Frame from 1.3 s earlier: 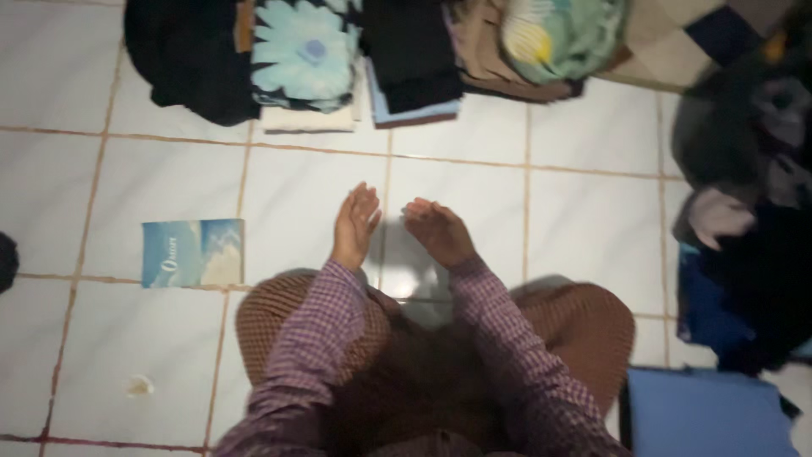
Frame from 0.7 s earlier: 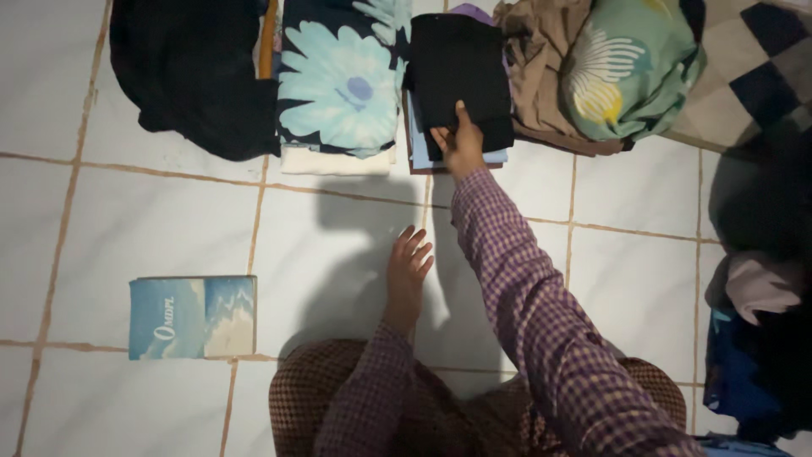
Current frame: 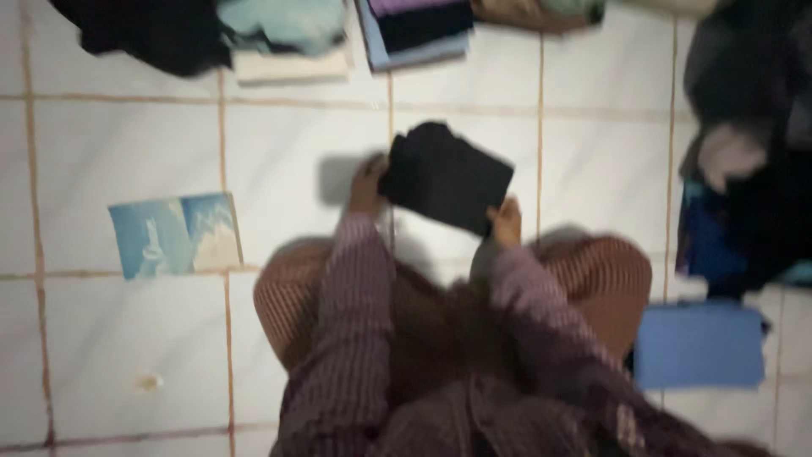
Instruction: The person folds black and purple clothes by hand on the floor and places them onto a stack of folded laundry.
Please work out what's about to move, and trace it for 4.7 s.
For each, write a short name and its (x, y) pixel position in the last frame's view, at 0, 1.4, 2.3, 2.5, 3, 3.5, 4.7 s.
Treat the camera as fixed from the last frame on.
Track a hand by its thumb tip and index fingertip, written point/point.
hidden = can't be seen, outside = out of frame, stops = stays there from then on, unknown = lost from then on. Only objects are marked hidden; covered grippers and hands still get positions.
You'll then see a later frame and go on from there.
black folded shirt: (447, 178) (493, 226) (431, 176) (430, 171) (430, 171) (424, 174) (422, 173)
left hand: (376, 165)/(386, 160) (462, 218)/(464, 204) (333, 177)/(318, 149) (356, 212)/(361, 171) (353, 205)/(360, 175) (315, 177)/(295, 164) (311, 166)/(303, 169)
right hand: (487, 209)/(492, 198) (502, 226)/(476, 220) (479, 187)/(487, 165) (404, 200)/(409, 165) (494, 164)/(520, 149) (424, 199)/(423, 173) (365, 160)/(374, 161)

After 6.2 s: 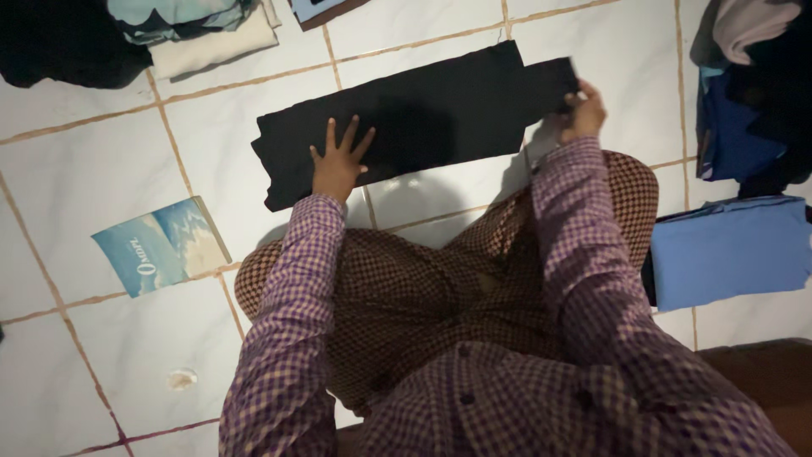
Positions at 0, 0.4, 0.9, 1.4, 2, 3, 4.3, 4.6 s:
black folded shirt: (400, 123) (400, 121) (396, 124) (376, 140) stops
left hand: (366, 172)/(374, 130) (366, 172)/(375, 129) (368, 174)/(373, 131) (387, 176)/(375, 131) (479, 105)/(449, 71) (511, 140)/(513, 121) (297, 153)/(257, 133) (289, 139)/(246, 119)
right hand: (579, 96)/(579, 81) (593, 80)/(591, 66) (479, 116)/(485, 110) (435, 132)/(461, 86) (497, 118)/(593, 109) (625, 159)/(721, 164) (435, 173)/(372, 137) (419, 164)/(394, 111)

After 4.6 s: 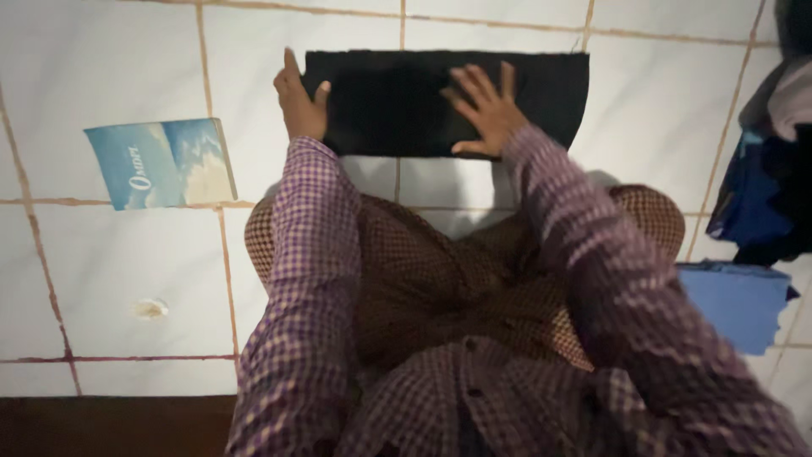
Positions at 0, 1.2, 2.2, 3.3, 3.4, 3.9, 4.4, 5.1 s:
black folded shirt: (441, 104) (464, 112) (403, 99) (404, 95) (404, 95) (404, 99) (405, 94) (410, 99)
left hand: (326, 88)/(288, 52) (319, 65)/(317, 51) (338, 84)/(315, 55) (404, 134)/(372, 51) (405, 116)/(360, 50) (352, 90)/(329, 87) (363, 86)/(347, 85) (370, 83)/(351, 71)
right hand: (456, 154)/(447, 92) (588, 108)/(593, 93) (429, 141)/(446, 99) (431, 87)/(444, 51) (430, 86)/(442, 49) (415, 112)/(435, 77) stops

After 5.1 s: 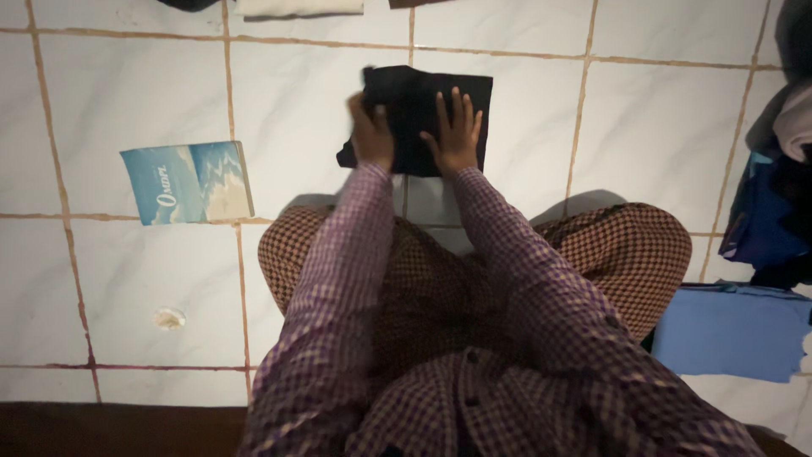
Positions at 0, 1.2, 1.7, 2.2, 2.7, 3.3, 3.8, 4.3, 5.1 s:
black folded shirt: (421, 121) (419, 123) (437, 134) (574, 201) outside (722, 345) (718, 338) (717, 332) (744, 302)
left hand: (383, 106)/(365, 96) (407, 112)/(394, 76) (398, 134)/(429, 120) (573, 194)/(600, 190) (733, 305)/(759, 280) (663, 294)/(672, 279) (660, 289)/(664, 277) (646, 284)/(652, 273) (664, 295)/(655, 291)
right hand: (422, 135)/(441, 96) (449, 135)/(485, 100) (461, 196)/(464, 162) (708, 256)/(717, 230) outside (728, 369)/(730, 365) (729, 364)/(733, 360) (735, 362)/(738, 361) (752, 317)/(767, 305)

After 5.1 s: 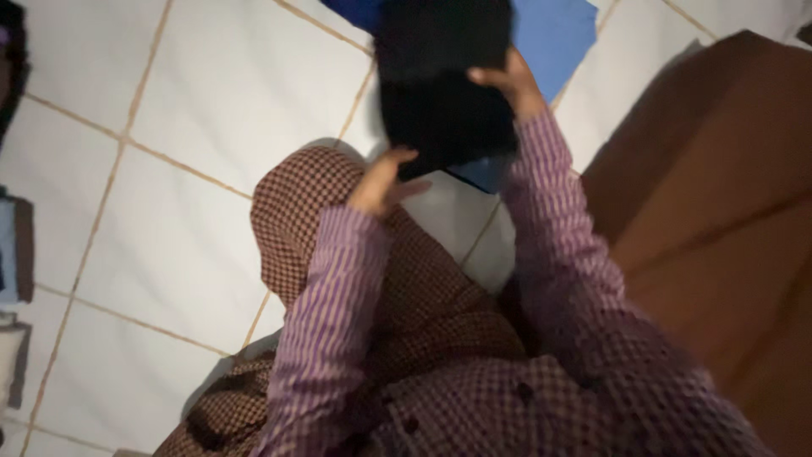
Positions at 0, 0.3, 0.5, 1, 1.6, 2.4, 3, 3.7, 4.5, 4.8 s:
black folded shirt: (447, 76) (331, 54) (324, 68) (324, 68) (324, 68) (324, 68) (324, 68) (320, 57) (511, 88) (496, 94)
light blue folded shirt: (548, 57) (548, 57) (548, 57) (513, 81) (543, 77) outside (743, 234) (720, 221) stops
left hand: (411, 153)/(414, 150) (388, 147)/(389, 139) (411, 154)/(396, 152) (431, 138)/(424, 130) (427, 128)/(423, 108) (612, 238)/(605, 205) (366, 125)/(372, 125) (351, 98)/(335, 114) (459, 95)/(446, 64) (426, 126)/(415, 103)

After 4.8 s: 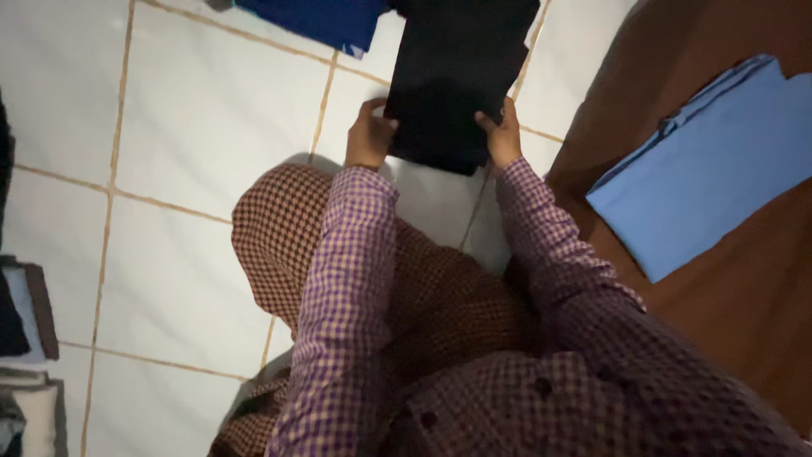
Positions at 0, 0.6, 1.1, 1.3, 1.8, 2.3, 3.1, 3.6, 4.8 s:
light blue folded shirt: (708, 165) (708, 165) (708, 165) (708, 165) (708, 165) (704, 162) (603, 119) (446, 81) (457, 81)
left hand: (395, 122)/(380, 101) (381, 131)/(374, 123) (462, 175)/(457, 131) (452, 199)/(461, 149) (436, 168)/(439, 122) (404, 171)/(374, 129) (420, 124)/(432, 113) (377, 115)/(369, 93) (388, 123)/(378, 124)
right hand: (480, 112)/(494, 91) (491, 91)/(522, 65) (427, 97)/(427, 78) (416, 108)/(398, 81) (423, 67)/(408, 29) (725, 147)/(786, 154) (678, 78)/(652, 60) (491, 54)/(492, 37) (489, 114)/(499, 127)

